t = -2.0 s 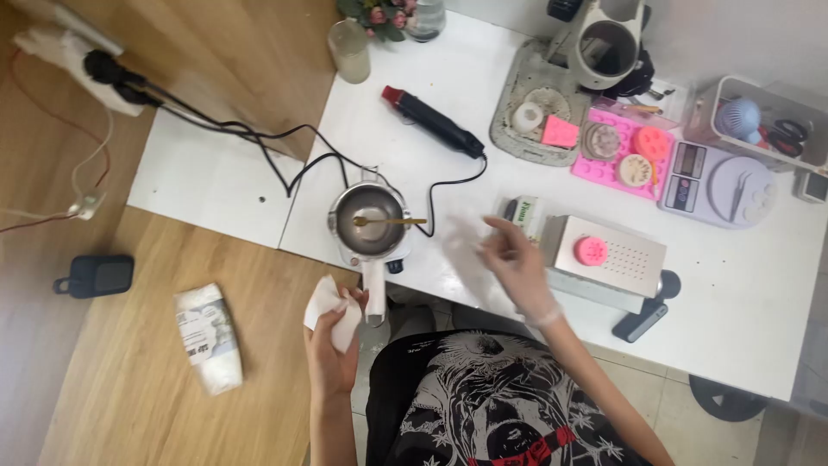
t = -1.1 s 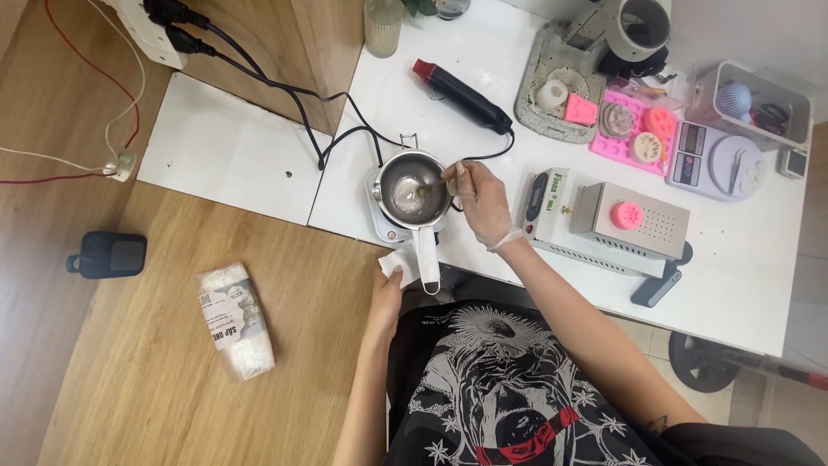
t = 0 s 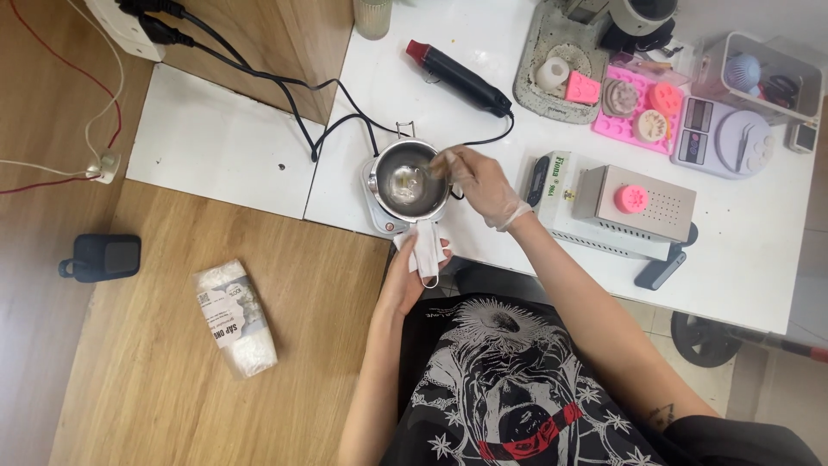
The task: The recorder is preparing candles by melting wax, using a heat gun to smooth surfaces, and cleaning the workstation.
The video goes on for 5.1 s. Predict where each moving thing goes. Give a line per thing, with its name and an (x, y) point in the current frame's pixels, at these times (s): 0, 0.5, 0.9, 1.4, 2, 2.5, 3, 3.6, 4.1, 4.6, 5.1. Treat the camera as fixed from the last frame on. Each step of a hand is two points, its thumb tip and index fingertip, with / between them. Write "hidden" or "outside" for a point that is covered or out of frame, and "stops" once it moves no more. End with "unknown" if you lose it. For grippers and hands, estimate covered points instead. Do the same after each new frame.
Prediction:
steel melting pot with white handle: (410, 181) (419, 176) (422, 177) (436, 178) (603, 164) (714, 180) stops
long gold spoon: (427, 168) (425, 177) (432, 172) (435, 176) (614, 133) (676, 153) (683, 158) (681, 159) (683, 157) stops
white tissue: (410, 247) (418, 248) (416, 254) (419, 240) (533, 237) (611, 254) (618, 258) stops
left hand: (409, 232)/(434, 232) (402, 222)/(441, 234) (410, 230)/(439, 238) (427, 229)/(438, 249) (544, 234)/(540, 259) (623, 252)/(616, 278) (628, 257)/(616, 278) (624, 261)/(613, 271) stops
right hand: (449, 154)/(437, 165) (454, 157)/(444, 148) (481, 177)/(471, 181) (463, 163)/(455, 155) (658, 120)/(628, 126) (717, 143)/(686, 145) (721, 149)/(695, 148) stops

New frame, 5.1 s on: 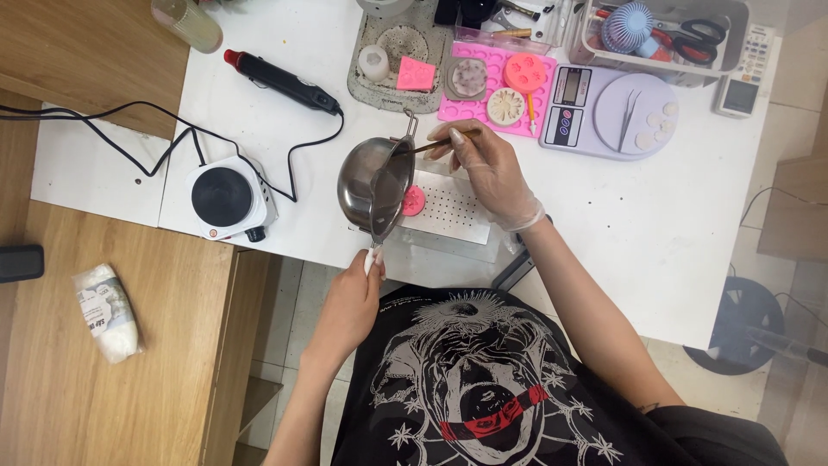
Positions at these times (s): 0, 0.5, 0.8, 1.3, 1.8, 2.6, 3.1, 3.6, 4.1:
steel melting pot with white handle: (375, 186) (376, 186) (374, 186) (365, 188) (348, 185) (233, 179) (207, 205) (213, 194) (210, 194)
long gold spoon: (430, 146) (429, 146) (427, 146) (420, 145) (410, 147) (375, 136) (219, 178) (216, 193) (231, 199)
white tissue: (373, 259) (372, 258) (371, 259) (367, 257) (358, 257) (262, 246) (237, 261) (244, 245) (242, 250)
left hand: (376, 262)/(377, 271) (375, 261)/(376, 271) (374, 262)/(376, 269) (374, 254)/(380, 280) (363, 254)/(377, 272) (270, 239)/(280, 263) (243, 257)/(256, 273) (249, 243)/(260, 257) (244, 249)/(246, 233)
right hand: (455, 137)/(439, 137) (454, 137)/(438, 137) (454, 137)/(437, 137) (455, 136)/(440, 134) (448, 133)/(428, 132) (435, 132)/(408, 130) (243, 182)/(239, 178) (236, 206)/(238, 199) (257, 224)/(262, 207)

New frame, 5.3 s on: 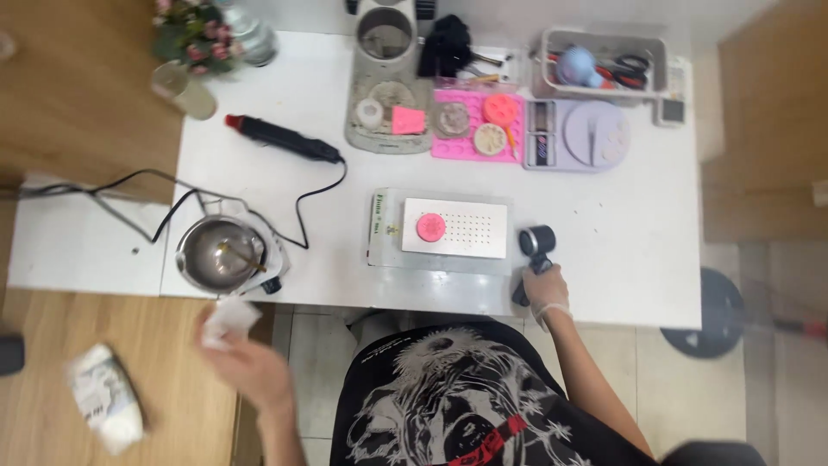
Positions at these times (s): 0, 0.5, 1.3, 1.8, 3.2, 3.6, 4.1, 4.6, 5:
white tissue: (230, 321) (313, 315) (301, 297) (298, 294) (308, 302) (339, 297) (353, 276) (355, 263) (350, 266)
black handheld blower fan: (536, 255) (537, 242) (541, 237) (543, 237) (552, 228) (570, 194) (531, 192) (526, 207) (511, 209)
left hand: (222, 328)/(206, 312) (304, 300)/(320, 303) (269, 281)/(289, 275) (284, 279)/(279, 290) (275, 284)/(300, 279) (321, 277)/(341, 274) (336, 254)/(355, 250) (339, 247)/(357, 235) (336, 251)/(353, 239)
right hand: (525, 269)/(548, 272) (526, 250)/(538, 263) (528, 246)/(535, 255) (528, 247)/(540, 256) (537, 239)/(543, 243) (558, 206)/(555, 206) (522, 205)/(528, 190) (516, 222)/(532, 203) (510, 224)/(526, 199)

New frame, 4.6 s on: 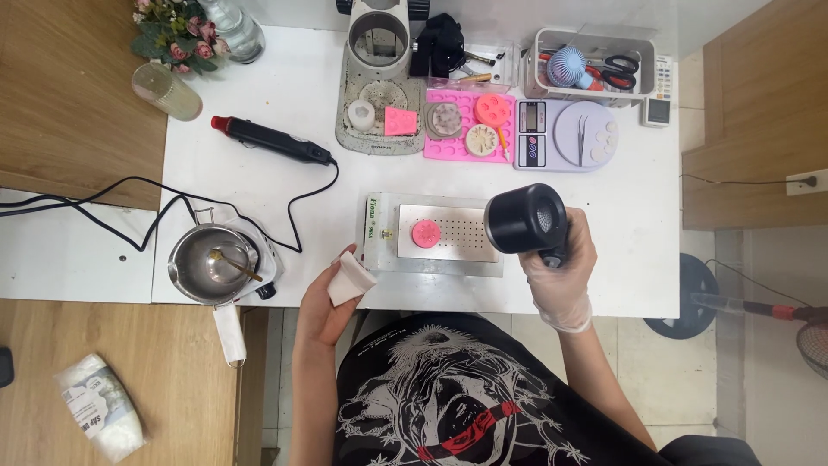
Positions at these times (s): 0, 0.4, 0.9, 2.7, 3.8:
white tissue: (351, 278) (346, 281) (342, 293) (343, 344) (353, 208)
black handheld blower fan: (530, 224) (515, 227) (497, 227) (509, 243) (476, 234)
left hand: (334, 262)/(352, 248) (331, 267)/(348, 253) (327, 277)/(346, 262) (352, 314)/(355, 265) (353, 213)/(362, 191)
right hand: (521, 241)/(538, 223) (516, 244)/(534, 220) (501, 244)/(520, 218) (513, 263)/(529, 236) (476, 257)/(494, 225)

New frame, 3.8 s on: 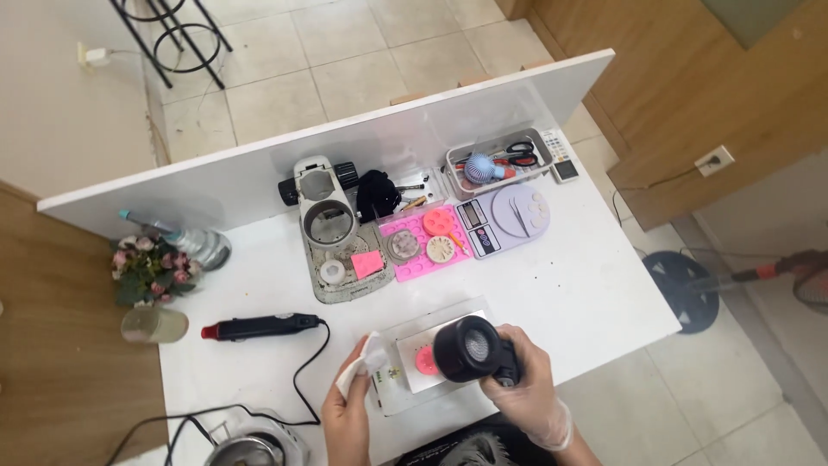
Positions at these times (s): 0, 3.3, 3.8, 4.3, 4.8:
white tissue: (361, 365) hidden hidden (408, 366) (390, 395)
black handheld blower fan: (475, 352) hidden hidden (501, 350) (530, 348)

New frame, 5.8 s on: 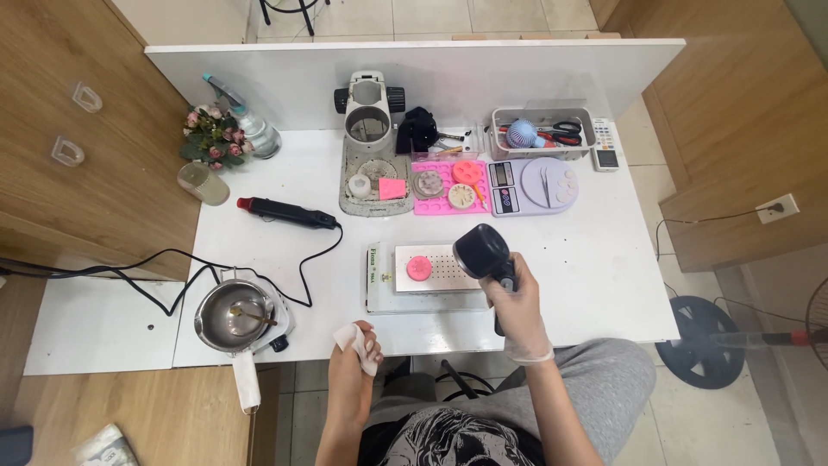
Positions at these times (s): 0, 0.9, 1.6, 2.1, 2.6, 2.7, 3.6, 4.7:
white tissue: (356, 347) (381, 299) (381, 288) (385, 294) (391, 294) (391, 294) (397, 277) (395, 269)
black handheld blower fan: (486, 258) (469, 262) (456, 261) (470, 253) (469, 261) (470, 263) (499, 270) (474, 263)
left hand: (360, 337)/(368, 329) (373, 300)/(382, 282) (381, 288)/(393, 281) (384, 293)/(398, 288) (389, 297)/(401, 289) (389, 296)/(403, 289) (399, 277)/(412, 271) (393, 271)/(404, 264)
right hand: (484, 278)/(486, 270) (467, 282)/(468, 268) (460, 281)/(462, 265) (468, 275)/(476, 262) (470, 284)/(474, 270) (469, 284)/(475, 270) (497, 288)/(502, 275) (476, 285)/(480, 271)

